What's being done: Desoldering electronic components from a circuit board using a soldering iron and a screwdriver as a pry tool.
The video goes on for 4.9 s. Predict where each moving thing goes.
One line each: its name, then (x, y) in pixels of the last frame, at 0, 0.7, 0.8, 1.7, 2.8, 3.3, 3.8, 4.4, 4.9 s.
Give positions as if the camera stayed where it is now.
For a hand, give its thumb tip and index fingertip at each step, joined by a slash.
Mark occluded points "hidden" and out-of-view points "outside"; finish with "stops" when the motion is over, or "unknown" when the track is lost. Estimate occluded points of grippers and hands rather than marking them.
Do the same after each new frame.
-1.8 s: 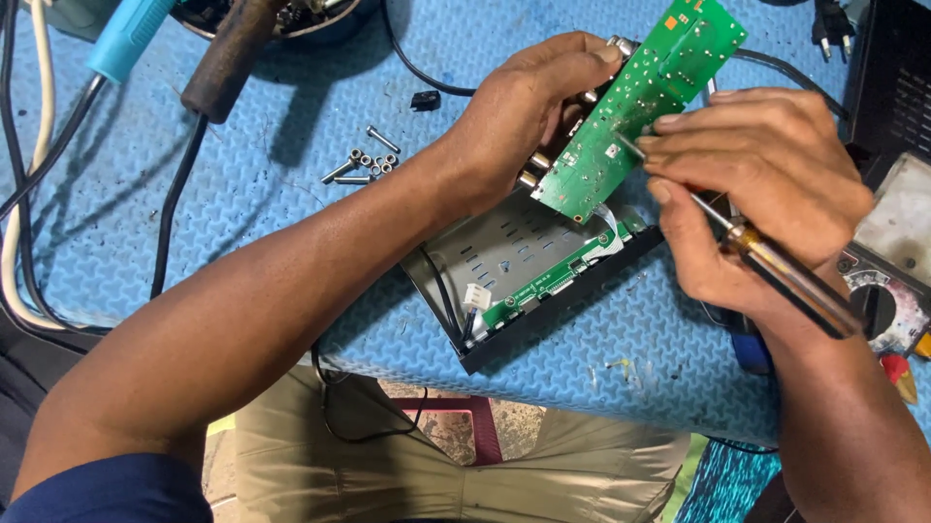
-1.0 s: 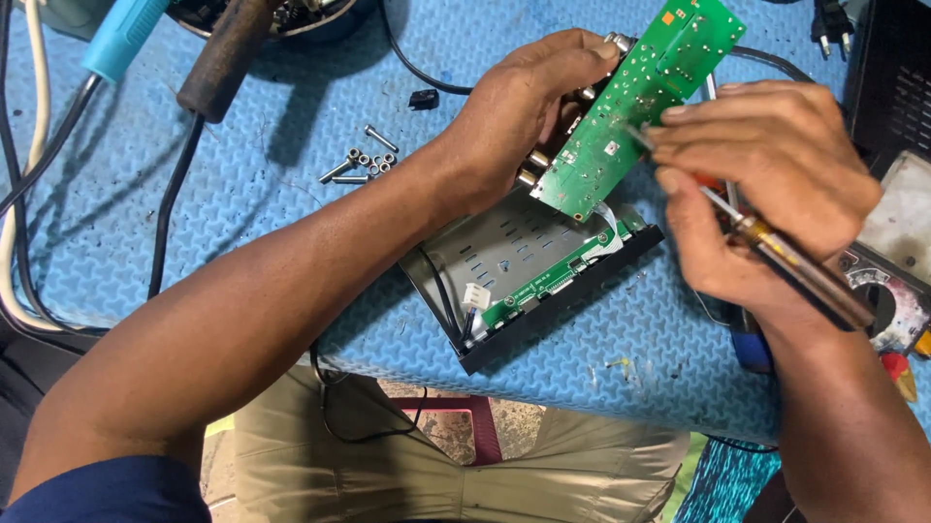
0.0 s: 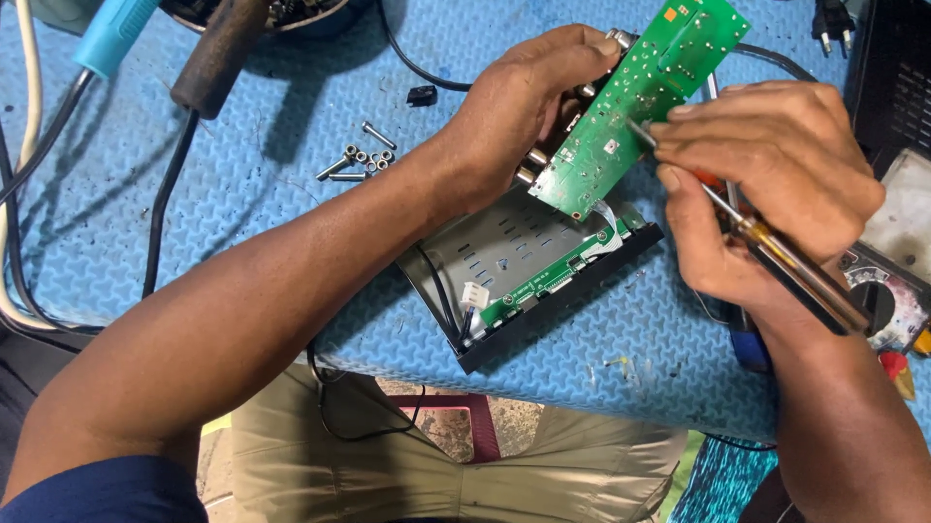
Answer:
amber-handled screwdriver: (751, 230) (750, 225) (762, 223) (759, 227) (752, 223) (759, 226) (756, 224) (802, 187) (818, 173)
left hand: (617, 59)/(620, 81) (622, 54)/(625, 84) (623, 54)/(625, 84) (624, 55)/(627, 85) (620, 56)/(621, 87) (623, 55)/(626, 86) (624, 60)/(629, 84) (628, 58)/(627, 87) (639, 66)/(621, 97)
right hand: (666, 152)/(660, 161) (660, 151)/(662, 160) (665, 148)/(667, 158) (669, 143)/(672, 160) (661, 144)/(663, 159) (674, 145)/(677, 161) (674, 143)/(675, 154) (713, 106)/(705, 132) (730, 110)/(725, 129)

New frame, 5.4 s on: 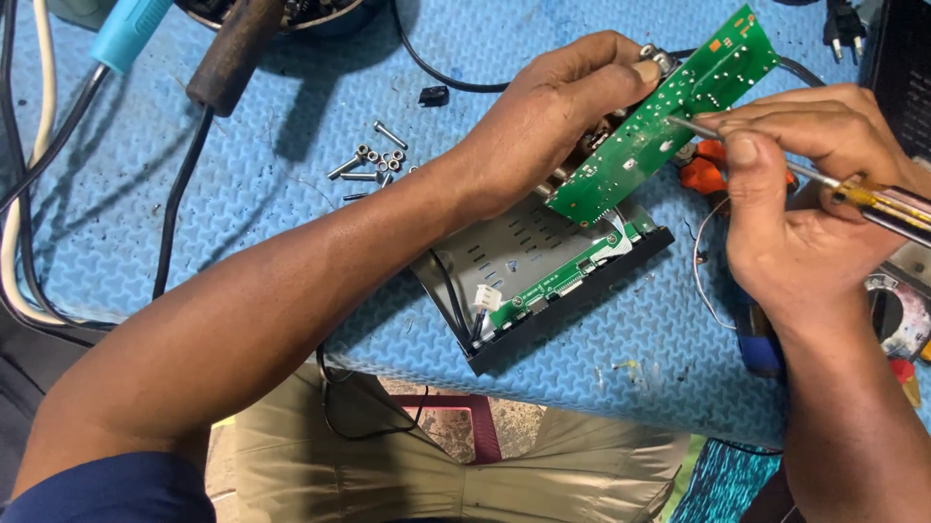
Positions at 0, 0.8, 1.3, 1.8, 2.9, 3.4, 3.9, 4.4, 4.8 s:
green circuit board: (659, 119) (654, 121) (653, 115) (655, 114) (647, 106) stops
amber-handled screwdriver: (838, 186) (830, 189) (821, 205) (827, 205) (788, 228) (771, 224) stops
left hand: (655, 73)/(644, 101) (643, 71)/(642, 97) (634, 67)/(640, 91) (633, 70)/(638, 90) (642, 38)/(623, 88) stops
right hand: (743, 121)/(736, 139) (738, 126)/(734, 148) (732, 123)/(736, 149) (724, 130)/(730, 146) (690, 145)/(697, 157) (680, 149)/(688, 159) (690, 143)/(699, 148) stops

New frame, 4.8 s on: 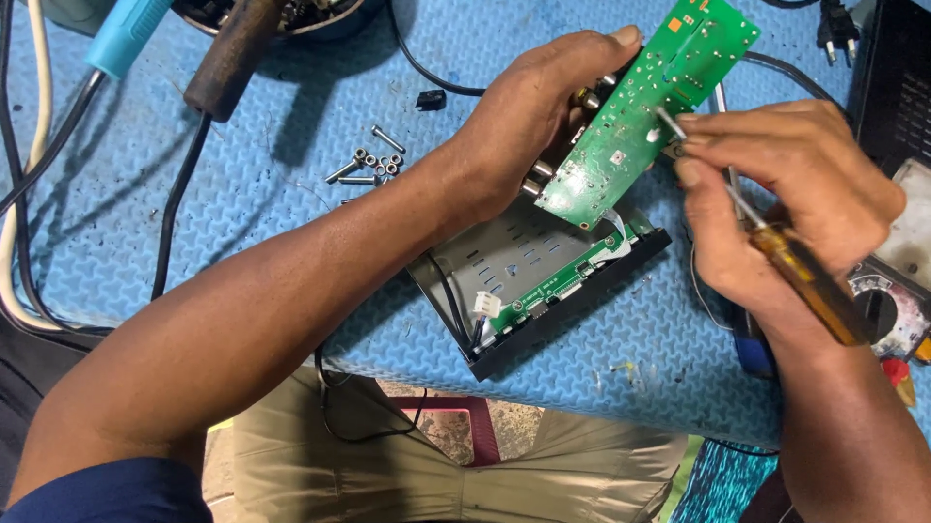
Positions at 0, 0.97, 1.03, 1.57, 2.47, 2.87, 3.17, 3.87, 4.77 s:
green circuit board: (646, 110) (648, 118) (645, 117) (640, 114) (642, 127) (636, 125) stops
amber-handled screwdriver: (764, 230) (784, 220) (779, 223) (724, 244) (749, 252) (737, 245) (737, 243) (739, 248) (730, 251)
left hand: (637, 39)/(622, 92) (643, 47)/(608, 98) (643, 45)/(610, 100) (612, 44)/(605, 87) (636, 62)/(634, 85) (626, 57)/(627, 82) (623, 62)/(622, 84) (620, 59)/(618, 84) (617, 58)/(600, 92)
right hand: (687, 147)/(695, 152) (687, 148)/(692, 147) (687, 150)/(688, 147) (657, 167)/(652, 163) (679, 167)/(677, 163) (667, 164)/(665, 162) (664, 165)/(665, 161) (662, 169)/(660, 165) (659, 170)/(654, 168)

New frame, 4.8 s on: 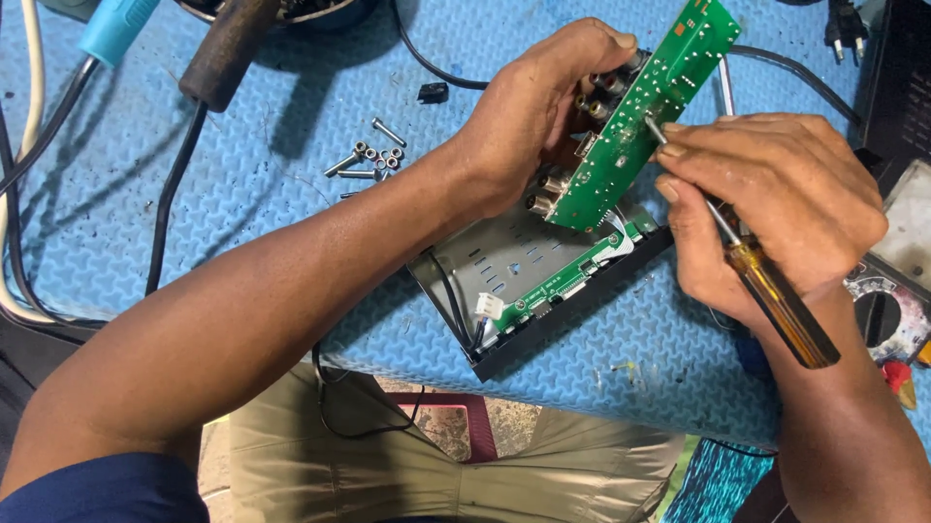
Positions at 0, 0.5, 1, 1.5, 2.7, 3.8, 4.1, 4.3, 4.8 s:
amber-handled screwdriver: (739, 247) (737, 246) (728, 246) (719, 252) (719, 247) (724, 258) (720, 258) (731, 248) (721, 246)
right hand: (668, 163)/(661, 161) (663, 160)/(657, 165) (652, 168)/(649, 171) (647, 173)/(642, 174) (643, 170)/(639, 172) (642, 177)/(641, 183) (640, 180)/(640, 184) (647, 169)/(644, 177) (634, 169)/(636, 178)

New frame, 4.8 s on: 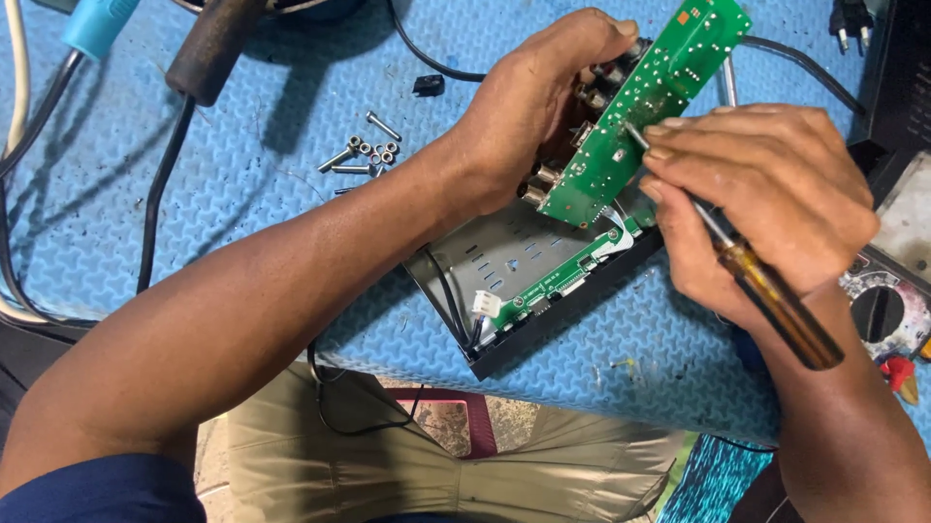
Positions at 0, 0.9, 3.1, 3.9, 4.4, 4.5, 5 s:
green circuit board: (640, 112) (706, 129) (752, 125) (728, 83) (642, 52) (645, 49) (643, 60)
amber-handled screwdriver: (730, 247) (887, 186) (930, 175) outside (871, 207) (860, 197) (771, 158)
left hand: (629, 36)/(599, 72) (701, 57)/(725, 86) unknown
right hand: (642, 168)/(644, 177) (819, 108)/(888, 34) (811, 112)/(866, 66) (849, 116)/(871, 82) (848, 122)/(757, 75) (822, 114)/(746, 74) (706, 106)/(701, 83)

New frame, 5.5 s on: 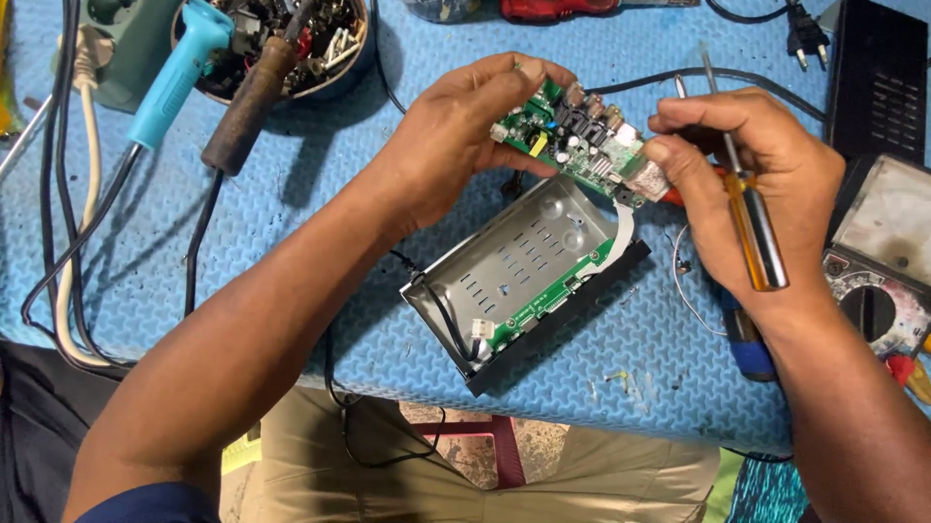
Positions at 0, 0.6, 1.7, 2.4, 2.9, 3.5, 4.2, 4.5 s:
amber-handled screwdriver: (740, 180) (767, 161) (770, 197) (766, 200) (765, 201) (762, 196) stops
left hand: (537, 72)/(573, 91) (524, 55)/(564, 89) (512, 67)/(556, 92) (512, 67)/(555, 99) (511, 72)/(556, 100) (508, 84)/(558, 89) (509, 78)/(556, 96) (511, 80)/(555, 103)
right hand: (648, 133)/(665, 115) (677, 114)/(679, 117) (702, 129)/(702, 120) (701, 128)/(698, 121) (697, 130)/(691, 124) (695, 125)/(686, 122) (692, 130)/(684, 124) (687, 126)/(683, 126)

